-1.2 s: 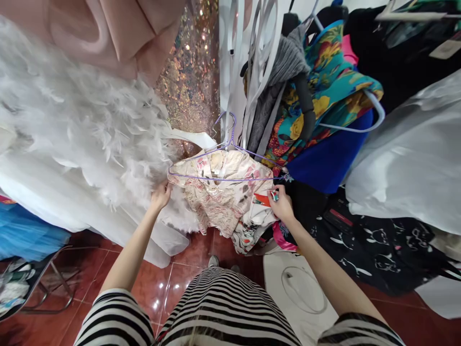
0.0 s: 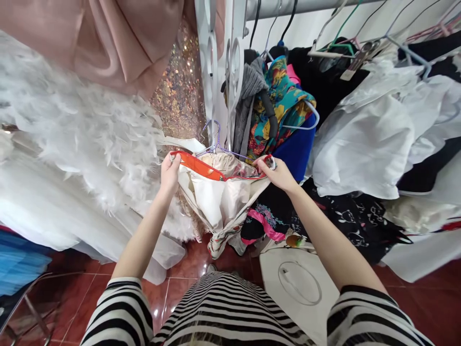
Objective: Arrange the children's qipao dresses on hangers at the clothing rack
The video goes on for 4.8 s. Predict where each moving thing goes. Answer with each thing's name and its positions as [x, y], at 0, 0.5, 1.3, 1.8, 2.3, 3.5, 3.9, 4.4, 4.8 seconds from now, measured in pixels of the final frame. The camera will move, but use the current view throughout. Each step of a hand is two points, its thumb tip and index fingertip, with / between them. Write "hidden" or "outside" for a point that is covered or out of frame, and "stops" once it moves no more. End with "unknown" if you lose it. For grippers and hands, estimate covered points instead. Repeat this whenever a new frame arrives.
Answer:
white floral qipao with red trim: [220, 197] [220, 197] [236, 195] [250, 203] [252, 207] [231, 202] [229, 194] stops
left hand: [181, 151]/[183, 157] [171, 151]/[172, 158] [190, 168]/[190, 168] [200, 158]/[201, 156] [188, 147]/[196, 148] [198, 156]/[204, 154] [195, 157]/[203, 155] [197, 158]/[203, 155] [196, 178]/[200, 178]
right hand: [251, 162]/[254, 170] [255, 180]/[259, 178] [271, 159]/[270, 167] [259, 165]/[263, 172] [265, 165]/[278, 174] [221, 165]/[219, 147] [239, 161]/[237, 163] [226, 155]/[228, 159] [225, 156]/[224, 160]

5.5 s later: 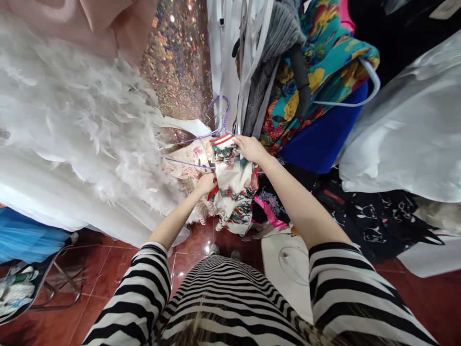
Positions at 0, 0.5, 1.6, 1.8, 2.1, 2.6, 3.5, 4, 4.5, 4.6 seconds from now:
white floral qipao with red trim: [234, 187] [231, 187] [219, 182] [222, 178] [227, 179] [221, 179] [227, 181] [225, 182] [223, 179] [222, 178]
left hand: [215, 183]/[218, 184] [203, 178]/[194, 182] [168, 159]/[167, 158] unknown
right hand: [232, 141]/[230, 145] [233, 140]/[237, 148] [236, 141]/[238, 145] [239, 140]/[243, 140] [241, 138]/[245, 138] [240, 138]/[244, 138] [239, 137]/[240, 146] [237, 131]/[244, 143] [254, 122]/[252, 136] [249, 130]/[247, 143]

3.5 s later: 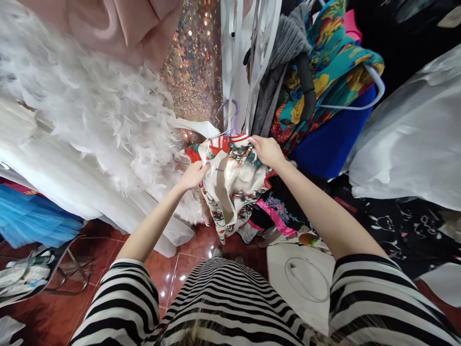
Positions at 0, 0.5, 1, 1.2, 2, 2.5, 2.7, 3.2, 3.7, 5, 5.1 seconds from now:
left hand: [211, 165]/[206, 174] [218, 150]/[212, 144] [207, 140]/[208, 143] [204, 145]/[204, 148] [183, 152]/[186, 148] [180, 151]/[185, 148] [181, 151]/[184, 149] [167, 158]/[165, 159] [170, 161]/[170, 161] [195, 153]/[194, 148] [195, 151]/[193, 148]
right hand: [246, 138]/[247, 147] [244, 132]/[251, 144] [261, 123]/[259, 138] [255, 131]/[254, 144] [270, 148]/[263, 153] [275, 156]/[272, 159] [279, 152]/[274, 154] [284, 156]/[278, 157] unknown

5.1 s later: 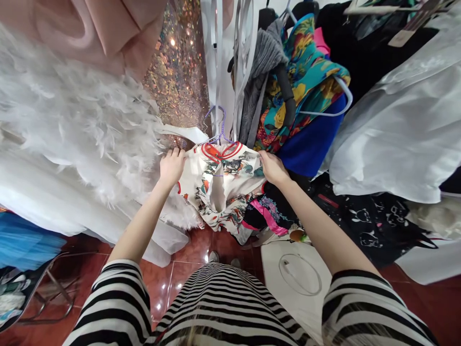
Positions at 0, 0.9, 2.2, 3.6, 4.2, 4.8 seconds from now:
white floral qipao with red trim: [221, 185] [221, 184] [220, 182] [222, 181] [224, 180] [222, 175]
left hand: [185, 158]/[183, 155] [179, 157]/[183, 154] [204, 179]/[210, 181] [220, 175]/[226, 171] [223, 179]/[228, 177] [223, 199]/[225, 193]
right hand: [257, 158]/[252, 157] [260, 158]/[256, 156] [230, 149]/[226, 150] [226, 178]/[222, 173] [229, 178]/[222, 173] [225, 176]/[226, 176]

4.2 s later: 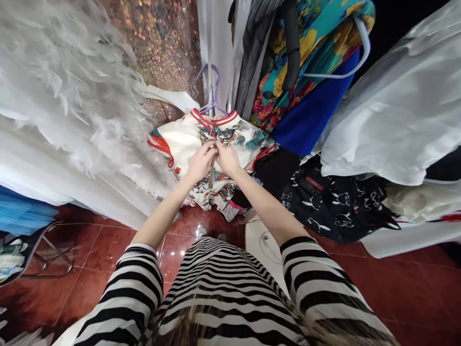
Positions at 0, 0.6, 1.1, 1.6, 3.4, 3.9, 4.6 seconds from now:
left hand: [211, 154]/[216, 152] [211, 176]/[214, 170] [209, 184]/[208, 176] unknown
right hand: [217, 153]/[211, 148] [213, 151]/[213, 151] [211, 153]/[211, 153] [209, 150]/[209, 151] [202, 191]/[203, 189] [204, 203]/[210, 203] [217, 220]/[216, 221]

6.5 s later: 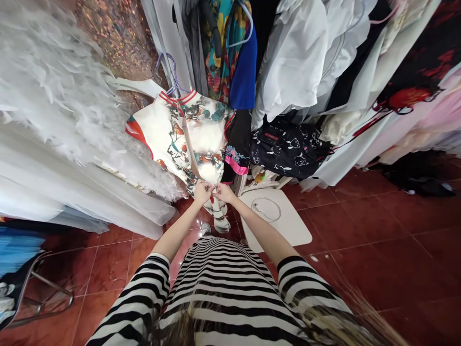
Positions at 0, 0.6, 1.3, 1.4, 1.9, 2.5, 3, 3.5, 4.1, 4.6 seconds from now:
white floral qipao with red trim: [189, 142] [189, 141] [188, 141] [187, 140] [186, 139] [187, 137] stops
left hand: [212, 187]/[213, 189] [207, 185]/[207, 189] [199, 177]/[199, 182] [201, 179]/[200, 183] [196, 177]/[196, 181] [194, 161]/[193, 165] [190, 161]/[190, 165] [185, 146]/[185, 150] [187, 146]/[187, 150] [183, 122]/[182, 128]
right hand: [211, 197]/[211, 192] [203, 192]/[207, 194] [206, 202]/[211, 202] [202, 197]/[206, 195] [196, 187]/[200, 186] [193, 173]/[197, 171] [191, 170]/[194, 171] [190, 170]/[195, 170] [186, 155]/[188, 156] [189, 154]/[190, 153]

